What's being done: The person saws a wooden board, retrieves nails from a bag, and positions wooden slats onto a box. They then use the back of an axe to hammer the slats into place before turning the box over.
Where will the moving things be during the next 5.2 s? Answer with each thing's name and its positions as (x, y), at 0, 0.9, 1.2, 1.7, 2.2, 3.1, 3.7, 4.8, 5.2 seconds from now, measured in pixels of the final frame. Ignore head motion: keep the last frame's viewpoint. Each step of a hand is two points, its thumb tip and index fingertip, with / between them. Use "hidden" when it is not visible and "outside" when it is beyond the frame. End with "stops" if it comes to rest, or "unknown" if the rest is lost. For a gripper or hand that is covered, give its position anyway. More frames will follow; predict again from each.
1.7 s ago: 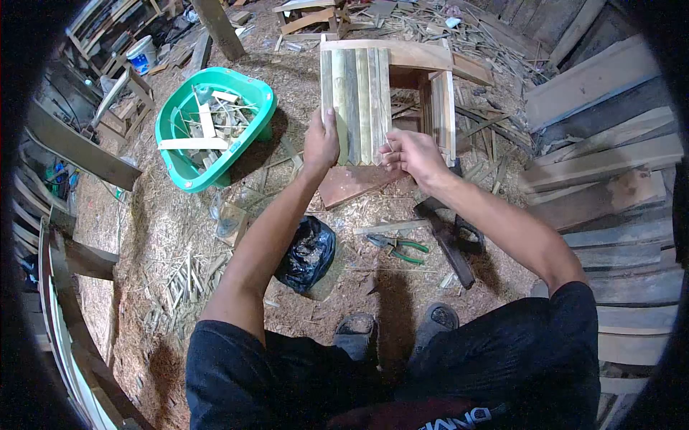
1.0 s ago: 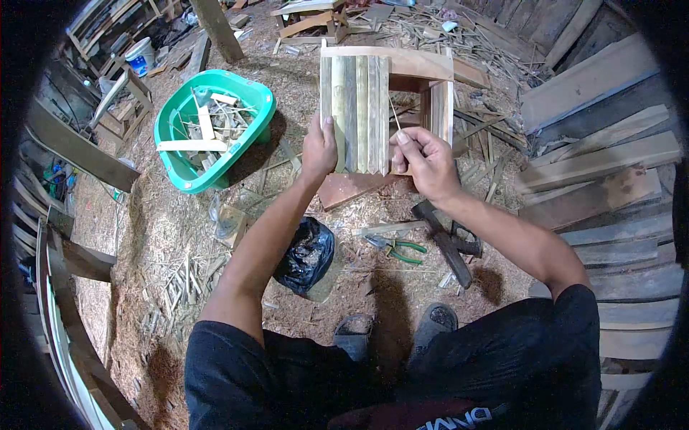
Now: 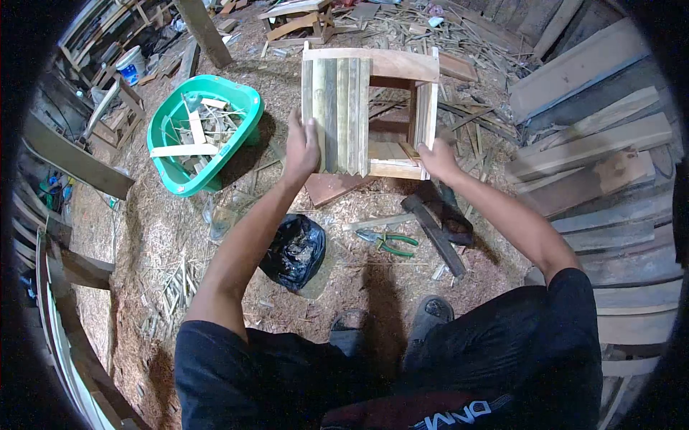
wooden slatted box: (369, 112) (370, 109) (369, 107) (366, 122) (370, 102) (377, 108) (415, 110) (364, 116) (362, 123)
left hand: (312, 117)/(299, 105) (369, 129)/(324, 82) (369, 127)/(326, 80) (363, 145)/(321, 93) (305, 146)/(307, 159) (360, 165)/(354, 160) (388, 141)/(380, 125) (326, 137)/(310, 115) (319, 141)/(308, 123)
right hand: (419, 145)/(426, 149) (452, 101)/(433, 105) (436, 101)/(454, 97) (415, 146)/(421, 153) (412, 129)/(416, 134) (422, 76)/(435, 66) (463, 113)/(484, 115) (411, 141)/(426, 139) (405, 153)/(420, 149)

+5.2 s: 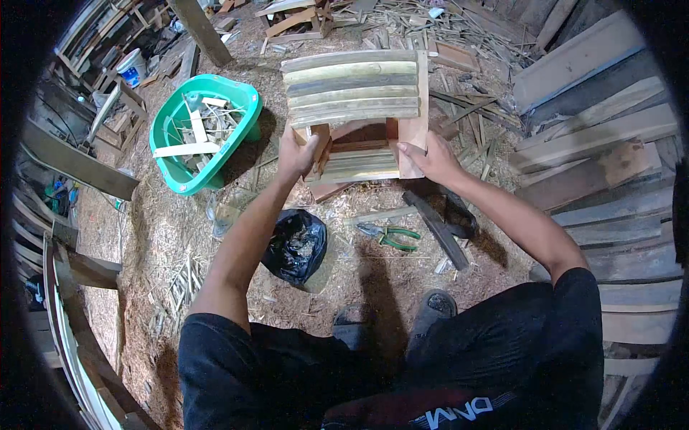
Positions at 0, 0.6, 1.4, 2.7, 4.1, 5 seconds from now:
wooden slatted box: (357, 116) (357, 89) (355, 90) (358, 106) (351, 90) (380, 83)
left hand: (316, 135)/(305, 118) (318, 112)/(308, 113) (298, 119)/(307, 122) (303, 139)/(312, 143) (295, 135)/(320, 138) (374, 150)/(379, 134)
right hand: (402, 145)/(418, 140) (406, 117)/(421, 113) (418, 127)/(428, 107) (332, 174)/(335, 148) (359, 147)/(364, 138) (438, 145)/(435, 129)

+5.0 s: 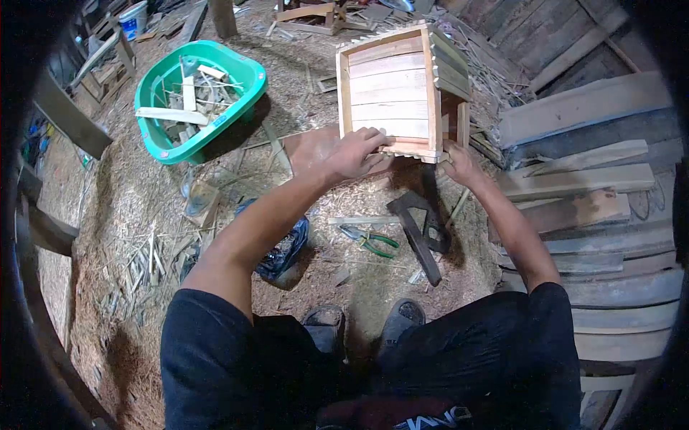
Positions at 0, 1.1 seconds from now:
wooden slatted box: (401, 94) (449, 91)
left hand: (383, 156)/(391, 141) (427, 145)/(431, 136)
right hand: (437, 163)/(437, 147) (504, 123)/(502, 120)

